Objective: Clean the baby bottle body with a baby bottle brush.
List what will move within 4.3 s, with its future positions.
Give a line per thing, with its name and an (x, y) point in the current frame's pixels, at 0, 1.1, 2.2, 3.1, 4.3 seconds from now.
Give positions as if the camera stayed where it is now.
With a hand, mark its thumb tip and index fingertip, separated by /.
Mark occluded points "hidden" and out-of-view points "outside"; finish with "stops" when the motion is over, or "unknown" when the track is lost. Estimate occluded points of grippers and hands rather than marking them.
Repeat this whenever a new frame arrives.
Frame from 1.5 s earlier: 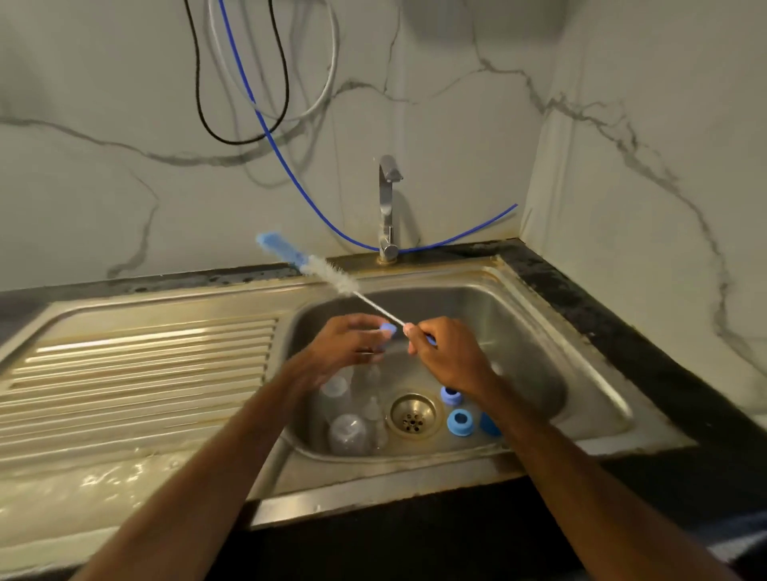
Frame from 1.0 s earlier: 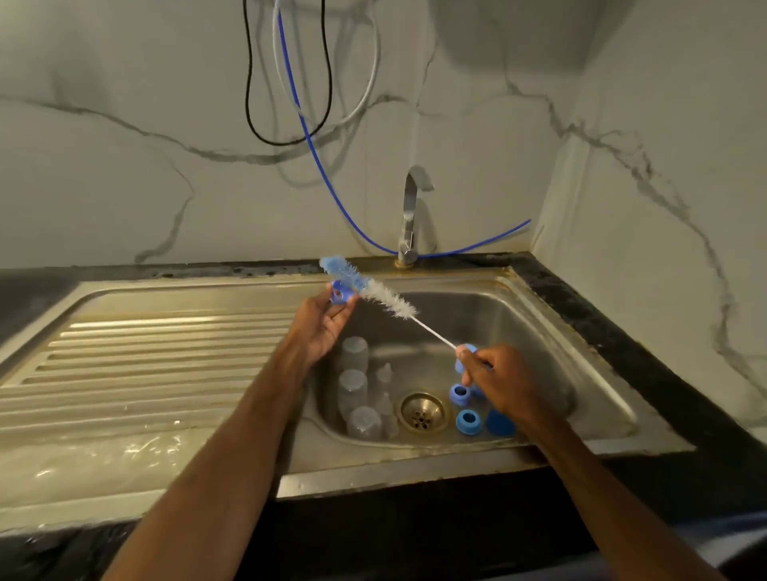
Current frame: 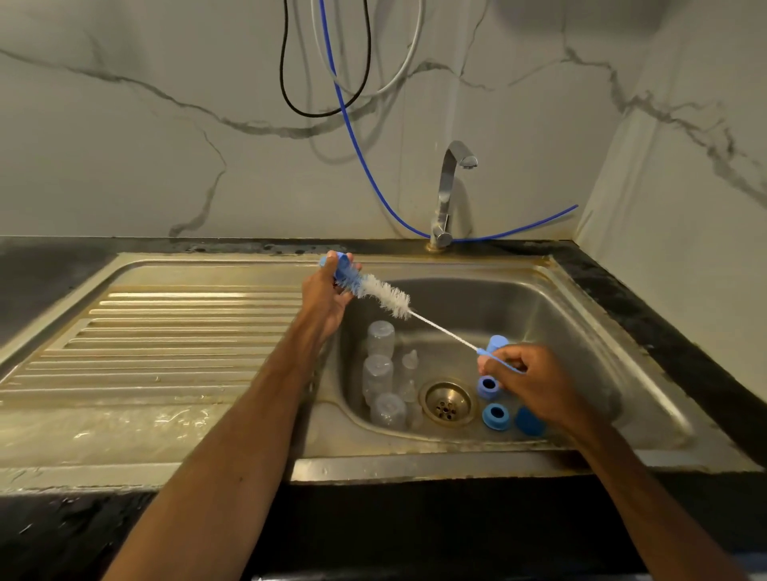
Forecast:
blue and white bottle brush: (397, 303) (398, 295) (399, 269) (412, 306) (383, 260)
periwinkle bottle collar ring: (342, 270) (374, 269) (414, 281) (355, 269) (367, 270)
left hand: (339, 256)/(347, 259) (361, 260)/(379, 267) (410, 272)/(422, 277) (353, 256)/(350, 255) (360, 254)/(378, 257)
right hand: (481, 358)/(485, 376) (472, 347)/(479, 373) (471, 314)/(466, 338) (500, 358)/(511, 393) (450, 310)/(437, 328)

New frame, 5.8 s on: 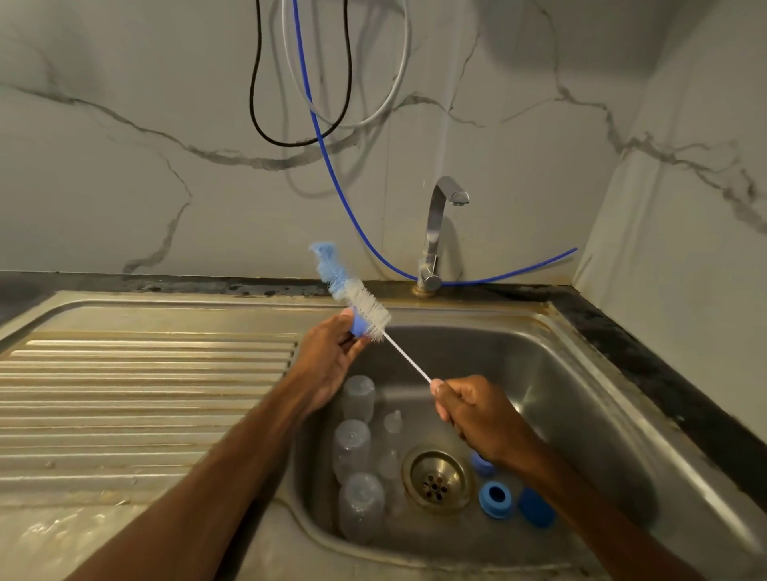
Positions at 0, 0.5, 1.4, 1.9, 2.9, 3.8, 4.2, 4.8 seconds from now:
blue and white bottle brush: (374, 319) (377, 302) (386, 296) (377, 302) (381, 315) (392, 305) stops
periwinkle bottle collar ring: (357, 323) (368, 321) (378, 317) (388, 331) (359, 322) (382, 326) (365, 323) (369, 319)
left hand: (351, 313)/(360, 309) (357, 312)/(369, 310) (365, 314)/(375, 309) (379, 323)/(390, 318) (349, 312)/(363, 310) (378, 321)/(383, 316) (371, 314)/(372, 308) (379, 322)/(380, 310)
right hand: (436, 378)/(446, 420) (431, 365)/(438, 408) (441, 358)/(448, 397) (438, 363)/(447, 405) (440, 372)/(451, 411) (451, 362)/(458, 403) stops

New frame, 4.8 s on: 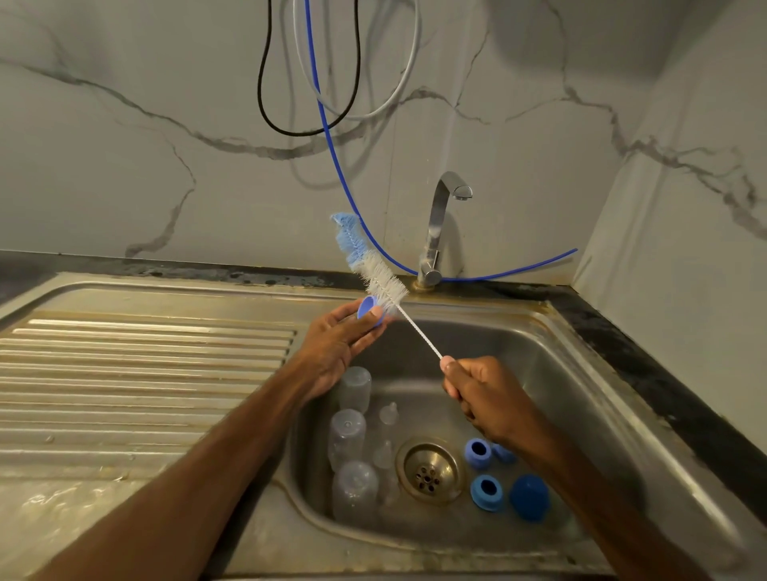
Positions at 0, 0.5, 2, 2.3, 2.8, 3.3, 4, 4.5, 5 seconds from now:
blue and white bottle brush: (389, 291) (381, 303) (366, 306) (370, 296) (361, 302) (360, 321) (366, 316) (374, 301) (375, 320)
periwinkle bottle collar ring: (369, 310) (366, 320) (378, 328) (366, 326) (367, 326) (349, 329) (354, 327) (360, 320) (350, 323)
left hand: (378, 313)/(379, 302) (366, 308)/(372, 298) (372, 326)/(384, 326) (364, 319)/(374, 313) (365, 332)/(372, 315) (347, 322)/(353, 315) (346, 317)/(355, 316) (358, 317)/(362, 312) (349, 314)/(349, 309)
right hand: (446, 356)/(454, 398) (440, 364)/(451, 409) (423, 369)/(441, 412) (432, 359)/(446, 404) (422, 361)/(440, 405) (426, 378)/(449, 421) (424, 376)/(438, 419) (427, 364)/(436, 405) (432, 378)/(446, 421)

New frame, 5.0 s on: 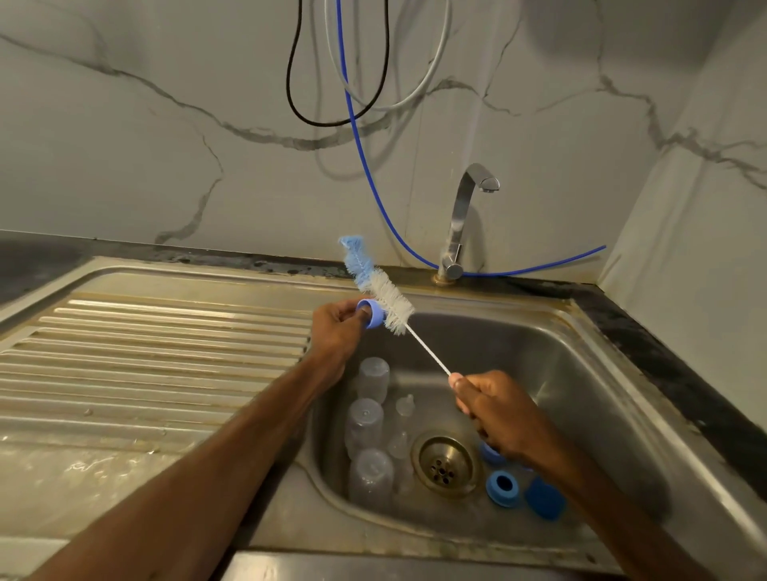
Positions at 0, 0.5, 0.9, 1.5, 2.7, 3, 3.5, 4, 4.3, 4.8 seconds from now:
blue and white bottle brush: (397, 311) (398, 296) (405, 294) (447, 317) (546, 234) (546, 236) (546, 234) (495, 244) (431, 292) (425, 320)
periwinkle bottle collar ring: (370, 314) (390, 319) (406, 328) (423, 352) (487, 412) (481, 412) (474, 410) stops
periwinkle bottle cap: hidden hidden hidden (505, 403) (505, 403) (505, 403) (508, 399) (445, 332) (389, 296) (326, 277)
left hand: (369, 305)/(369, 300) (387, 316)/(392, 315) (404, 326)/(403, 321) (417, 347)/(433, 347) (483, 412)/(476, 390) (478, 415)/(476, 381) (509, 403)/(514, 379) (453, 322)/(449, 316) (378, 285)/(394, 294) (306, 271)/(325, 275)
right hand: (452, 372)/(465, 414) (454, 357)/(464, 396) (463, 351)/(475, 392) (518, 357)/(540, 389) (584, 324)/(592, 362) (583, 325)/(591, 361) (584, 324)/(590, 359) (554, 330)/(566, 374) (504, 349)/(523, 386) (501, 368)/(531, 400)

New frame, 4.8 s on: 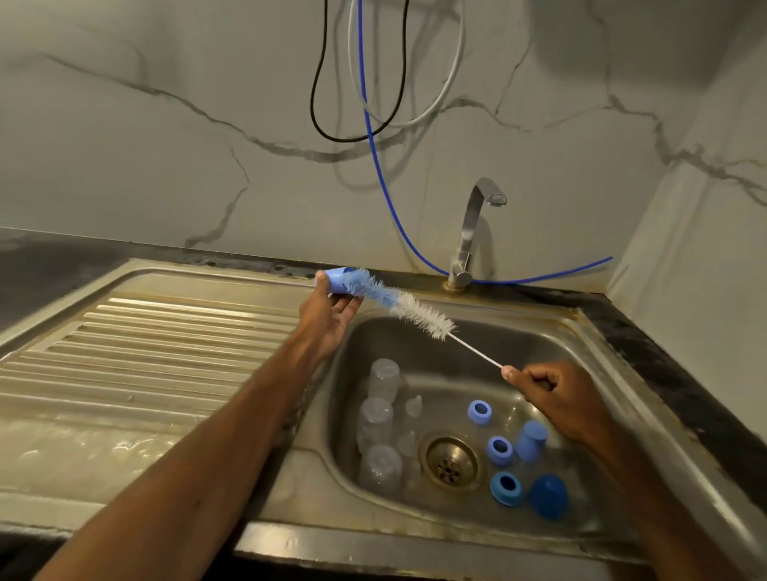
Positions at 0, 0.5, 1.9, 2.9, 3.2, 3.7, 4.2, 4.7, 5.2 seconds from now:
blue and white bottle brush: (434, 323) (429, 324) (421, 323) (420, 324) (418, 331) (424, 323) (422, 333) stops
periwinkle bottle cap: (342, 281) (361, 290) (346, 293) stops
left hand: (324, 275)/(341, 280) (360, 282)/(367, 290) (345, 283)/(357, 293) stops
right hand: (505, 371)/(534, 402) (497, 378)/(518, 398) (504, 377)/(512, 379) (510, 378)/(515, 373) (514, 364)/(517, 381) (511, 373)/(520, 374) (515, 376)/(522, 375) (517, 371)/(517, 391) (506, 375)/(510, 394)

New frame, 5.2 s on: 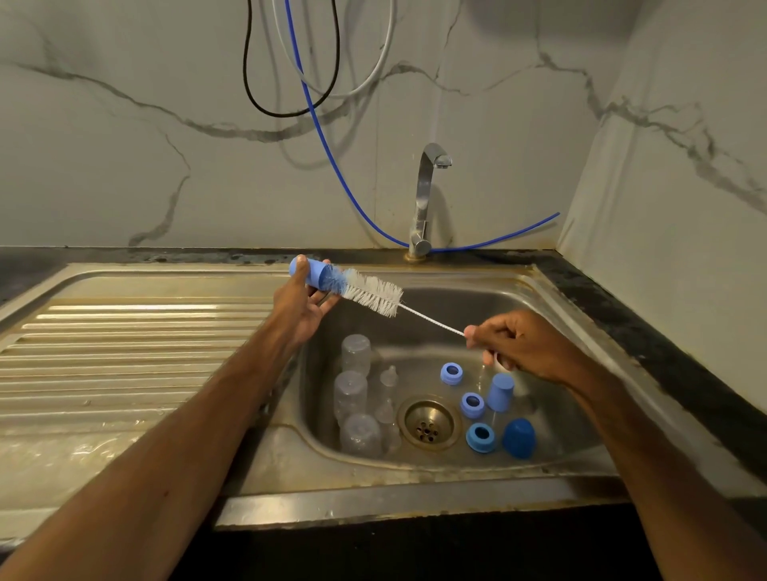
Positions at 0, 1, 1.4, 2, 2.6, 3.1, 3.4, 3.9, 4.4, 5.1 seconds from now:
blue and white bottle brush: (385, 297) (382, 269) (369, 285) (367, 261) (380, 273) (384, 263) (385, 262) (383, 278) (384, 268) (386, 268)
periwinkle bottle cap: (310, 272) (361, 286) (341, 288) (374, 291) (356, 286) (373, 286) (371, 287) (363, 291) (366, 281) (371, 284)
left hand: (308, 260)/(316, 270) (355, 271)/(365, 271) (332, 273)/(345, 272) (352, 269)/(372, 275) (355, 267)/(367, 276) (358, 274)/(369, 276) (373, 270)/(376, 276) (353, 279)/(363, 284) (364, 264)/(370, 275) (361, 266)/(381, 277)
right hand: (468, 330)/(473, 347) (444, 323)/(445, 353) (429, 336)/(440, 366) (424, 318)/(429, 352) (437, 321)/(448, 353) (436, 320)/(447, 351) (436, 320)/(447, 351) (439, 327)/(452, 358) (433, 323)/(445, 350) (430, 327)/(440, 350)

